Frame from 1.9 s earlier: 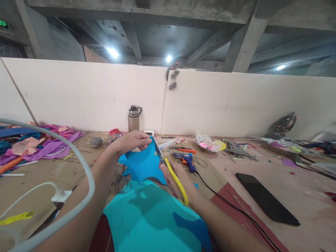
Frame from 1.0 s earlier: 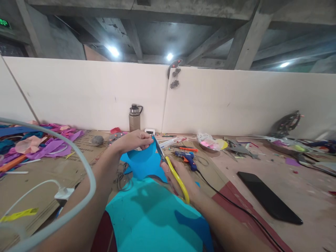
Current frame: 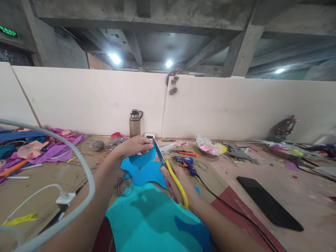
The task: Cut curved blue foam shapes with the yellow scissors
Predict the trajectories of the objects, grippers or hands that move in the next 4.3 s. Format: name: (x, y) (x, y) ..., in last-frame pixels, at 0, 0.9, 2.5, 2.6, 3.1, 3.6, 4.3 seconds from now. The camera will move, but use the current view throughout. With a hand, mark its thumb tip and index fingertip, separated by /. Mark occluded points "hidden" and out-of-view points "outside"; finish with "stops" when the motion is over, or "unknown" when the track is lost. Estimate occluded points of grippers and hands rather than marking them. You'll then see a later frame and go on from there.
yellow and red handled scissors: hidden (188, 156) hidden (190, 157) (185, 154) (182, 157) (180, 157)
blue foam crescent: (143, 158) (163, 153) (162, 146) (163, 146) (155, 135) (156, 137) (156, 139)
left hand: (157, 147)/(146, 151) (159, 135)/(156, 132) (164, 136)/(163, 139) (168, 139)/(168, 141) (169, 137)/(164, 137) (173, 138)/(168, 136) (175, 139)/(169, 138)

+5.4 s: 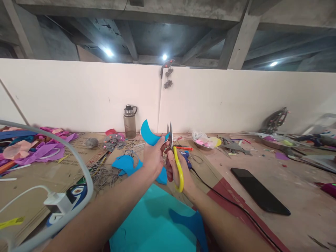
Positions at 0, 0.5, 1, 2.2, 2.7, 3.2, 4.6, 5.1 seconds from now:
yellow and red handled scissors: (173, 153) (174, 153) (173, 154) (170, 154) (167, 157) stops
blue foam crescent: (149, 136) (148, 136) (147, 133) (145, 125) (144, 120) stops
left hand: (167, 135)/(162, 135) (168, 135)/(162, 135) (164, 133)/(158, 134) (160, 130)/(155, 130) stops
right hand: (167, 150)/(166, 157) (168, 150)/(167, 157) (167, 150)/(166, 156) (163, 153)/(164, 160) (161, 155)/(160, 161) (162, 155)/(159, 159) (160, 156)/(161, 162) (160, 156)/(164, 164)

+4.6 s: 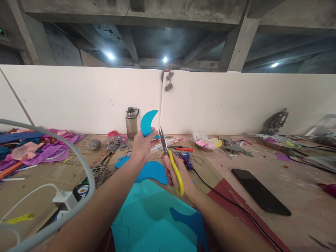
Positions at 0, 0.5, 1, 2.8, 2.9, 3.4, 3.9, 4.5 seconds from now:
yellow and red handled scissors: (169, 156) (168, 156) hidden (180, 156) (179, 157) (175, 155) (174, 156) (173, 161)
blue foam crescent: (146, 122) (146, 122) (146, 123) (149, 148) (147, 149) (155, 155) (155, 155) (150, 155)
left hand: (160, 129)/(155, 130) (160, 129)/(155, 130) (159, 129)/(154, 130) (149, 151)/(147, 156) (147, 151)/(144, 159) (154, 157)/(150, 165) (150, 155)/(149, 163) (160, 161)/(157, 166)

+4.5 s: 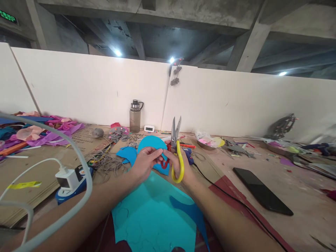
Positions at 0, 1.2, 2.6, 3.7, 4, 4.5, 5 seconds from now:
blue foam crescent: (152, 142) (150, 137) (148, 137) hidden hidden hidden hidden
irregular blue foam sheet: (160, 168) (160, 168) (160, 168) (160, 168) (142, 158) (150, 156) (149, 154)
left hand: (163, 148)/(159, 154) (160, 147)/(152, 152) (148, 143)/(144, 147) unknown
right hand: (162, 146)/(166, 144) (162, 149)/(166, 144) (160, 150)/(165, 147) (160, 153)/(164, 147) (161, 151)/(164, 148) (164, 148)/(169, 142) (166, 150)/(168, 143)

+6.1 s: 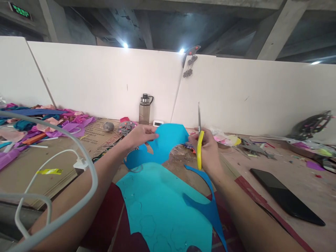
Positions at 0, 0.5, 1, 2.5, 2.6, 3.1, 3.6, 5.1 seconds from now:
yellow and red handled scissors: (200, 138) (189, 143) (176, 152) (174, 153) (174, 153) (175, 152) (175, 153) (181, 147)
irregular blue foam sheet: (164, 141) (154, 130) hidden (151, 118) (151, 118) (152, 118) (152, 117) (171, 129)
left hand: (161, 138)/(155, 139) (151, 125)/(147, 126) unknown
right hand: (188, 136)/(193, 130) (182, 137)/(178, 139) (167, 147)/(167, 152) (168, 146)/(165, 153) (168, 147)/(165, 154) (168, 147)/(166, 154) (168, 148)/(167, 156) (175, 141)/(174, 153)

